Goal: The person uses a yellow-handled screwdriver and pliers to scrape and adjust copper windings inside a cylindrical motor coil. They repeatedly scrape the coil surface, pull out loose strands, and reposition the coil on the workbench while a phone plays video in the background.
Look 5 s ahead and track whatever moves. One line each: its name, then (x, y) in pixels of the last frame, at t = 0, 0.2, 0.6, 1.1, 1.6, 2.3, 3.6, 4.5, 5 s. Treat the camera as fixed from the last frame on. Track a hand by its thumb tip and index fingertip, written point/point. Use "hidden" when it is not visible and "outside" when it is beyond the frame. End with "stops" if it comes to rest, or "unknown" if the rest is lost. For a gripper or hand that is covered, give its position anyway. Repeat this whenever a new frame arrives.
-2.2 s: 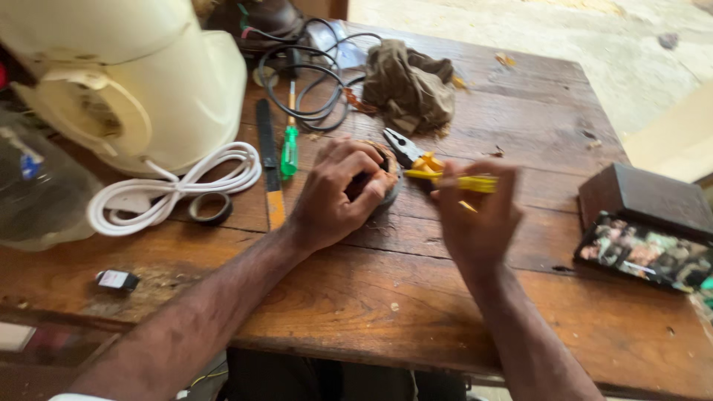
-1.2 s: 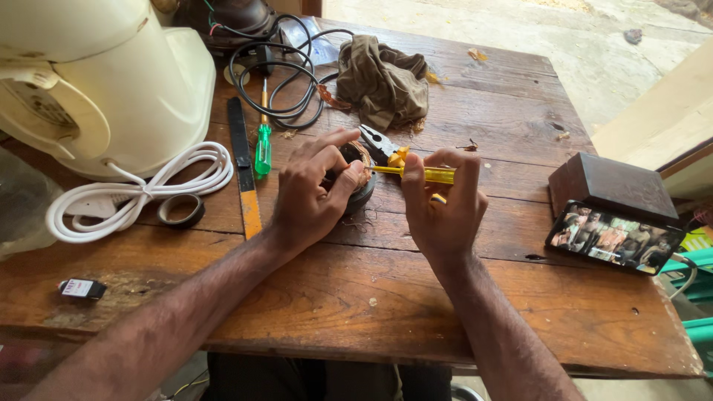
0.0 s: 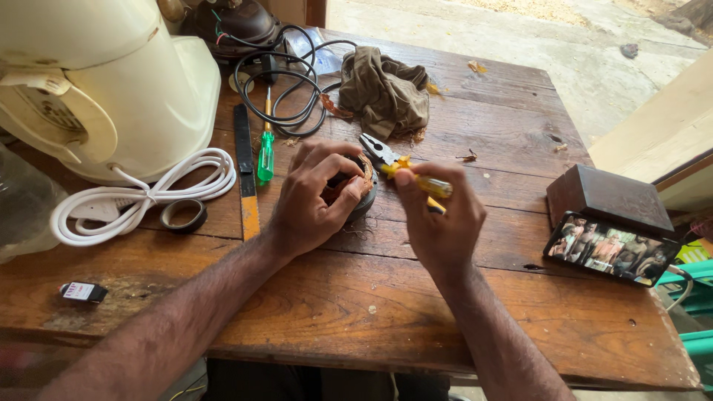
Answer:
yellow-handled screwdriver: (421, 182) (440, 186) (427, 183) (458, 179) (463, 179) (432, 181) (412, 190) (417, 186) (421, 180)
left hand: (361, 182)/(354, 180) (360, 181)/(348, 178) (353, 182)/(343, 182) (356, 178)/(345, 184) (354, 178)/(344, 183) (349, 177)/(339, 183) (359, 178)/(343, 191) (341, 184)/(325, 179) (342, 173)/(345, 162)
right hand: (403, 175)/(414, 172) (430, 178)/(459, 173) (414, 174)/(448, 167) (444, 164)/(473, 169) (456, 162)/(483, 165) (422, 172)/(451, 167) (390, 181)/(430, 169) (397, 175)/(432, 166) (403, 172)/(437, 161)

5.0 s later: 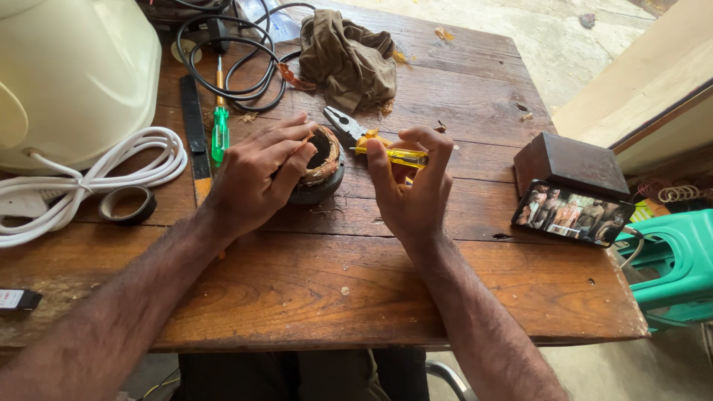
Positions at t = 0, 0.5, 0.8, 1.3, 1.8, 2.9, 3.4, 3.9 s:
left hand: (309, 151)/(312, 139) (315, 148)/(313, 143) (321, 156)/(313, 154) (322, 158)/(312, 139) (323, 158)/(309, 153) (319, 159)/(305, 162) stops

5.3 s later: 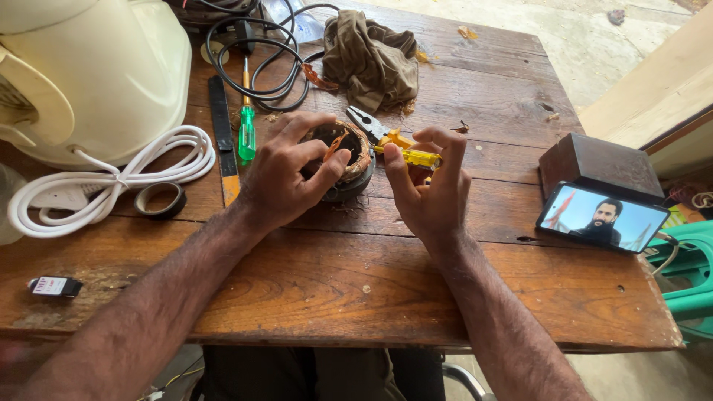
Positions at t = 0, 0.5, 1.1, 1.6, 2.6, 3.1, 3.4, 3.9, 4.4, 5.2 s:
yellow-handled screwdriver: (409, 156) (408, 156) (409, 156) (411, 156) (403, 159) (393, 181) (403, 180) (411, 176) (393, 180) (380, 186)
orange insulation scrap: (333, 147) (334, 147) (334, 146) (335, 146) (332, 142) (333, 146) (331, 145) (329, 147) (332, 140) (312, 136)
left hand: (343, 158)/(326, 164) (343, 158)/(329, 159) (344, 159)/(326, 163) (343, 158)/(325, 164) (342, 152)/(340, 168) (345, 157)/(333, 156) (343, 154)/(335, 158) (341, 153)/(327, 147) (342, 150)/(330, 146) (328, 135)/(333, 152)
right hand: (391, 149)/(423, 134) (393, 148)/(423, 135) (391, 149)/(422, 135) (392, 147)/(425, 134) (382, 153)/(396, 147) (365, 164)/(372, 155) (372, 158)/(381, 153) (378, 153)/(379, 140) (368, 176)/(358, 142) (365, 175)/(351, 146)

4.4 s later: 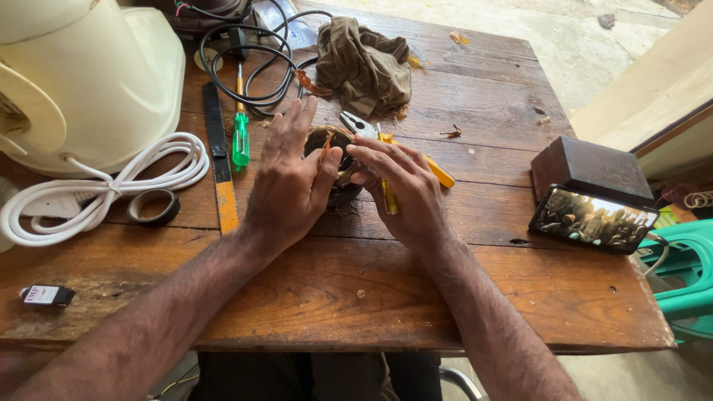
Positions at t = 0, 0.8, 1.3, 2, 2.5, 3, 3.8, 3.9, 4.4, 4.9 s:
yellow-handled screwdriver: (387, 184) (374, 191) (373, 196) (398, 177) (407, 168) (395, 168) (391, 170) (389, 157) stops
orange insulation scrap: (326, 145) (306, 143) (299, 138) (334, 141) (331, 148) (342, 158) (350, 155) (351, 154) (353, 156) (347, 154)
left hand: (336, 155)/(325, 150) (322, 140)/(327, 156) (314, 134)/(342, 160) (325, 172)/(335, 140) (331, 182)/(315, 178) (354, 178)/(334, 144) (357, 169)/(352, 161) (357, 168)/(352, 161) (360, 174)/(353, 165) (351, 170)/(348, 175)
right hand: (363, 180)/(352, 146) (360, 180)/(345, 150) (354, 180)/(344, 151) (373, 155)/(370, 132) (390, 173)/(386, 157) (405, 163)/(389, 158) (378, 173)/(381, 137) (368, 194)/(358, 130) (324, 218)/(342, 126) (321, 217)/(343, 128)

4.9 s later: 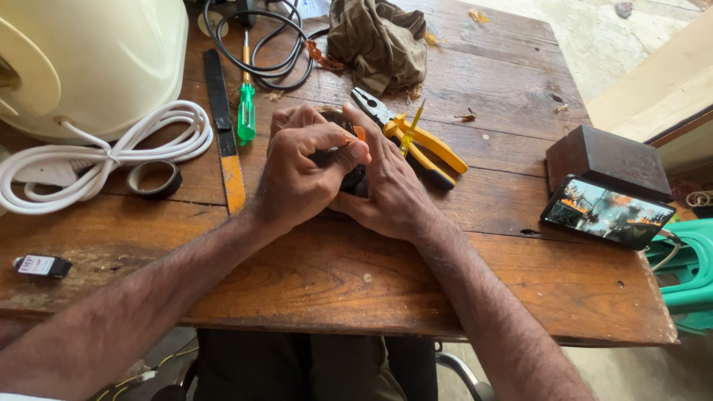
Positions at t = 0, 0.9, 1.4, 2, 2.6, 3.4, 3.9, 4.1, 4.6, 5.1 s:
cylindrical copper motor coil: (338, 150) (339, 124) (337, 121) (336, 134) (339, 138) stops
orange insulation scrap: (358, 134) (327, 84) (357, 122) (633, 311) stops
left hand: (360, 152)/(356, 157) (346, 96)/(341, 92) (358, 141)/(347, 111) (357, 170)/(327, 157) (361, 172)/(335, 144) (365, 171)/(338, 143) (351, 162)/(334, 148) (352, 163)/(335, 152) (353, 158)/(338, 153) (357, 169)/(346, 153)
right hand: (326, 200)/(354, 107) (339, 152)/(374, 77) (359, 126)/(367, 127) (375, 110)/(393, 70) (382, 118)/(389, 103) (380, 120)/(388, 105) (367, 132)/(376, 128) (364, 134)/(374, 128) (364, 134)/(374, 129) (369, 129)/(377, 128)

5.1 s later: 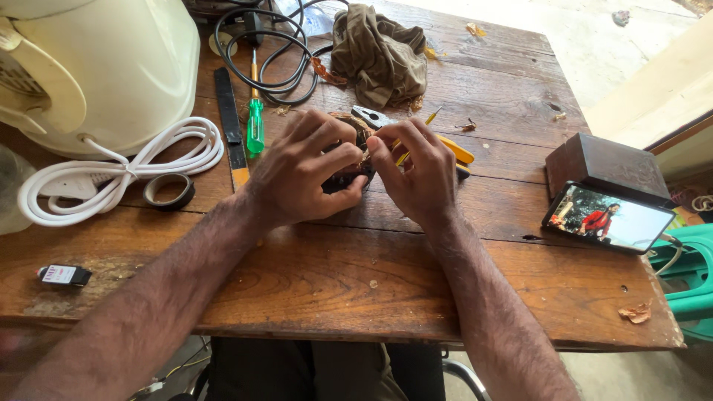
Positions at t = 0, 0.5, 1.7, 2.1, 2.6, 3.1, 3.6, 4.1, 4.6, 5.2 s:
left hand: (362, 178)/(351, 163) (358, 175)/(361, 163) (361, 189)/(360, 176) (373, 175)/(366, 171) (365, 161)/(351, 163) (364, 169)/(354, 151) (372, 187)/(367, 154) (369, 187)/(366, 156) (369, 178)/(358, 162) (367, 172)/(359, 163)

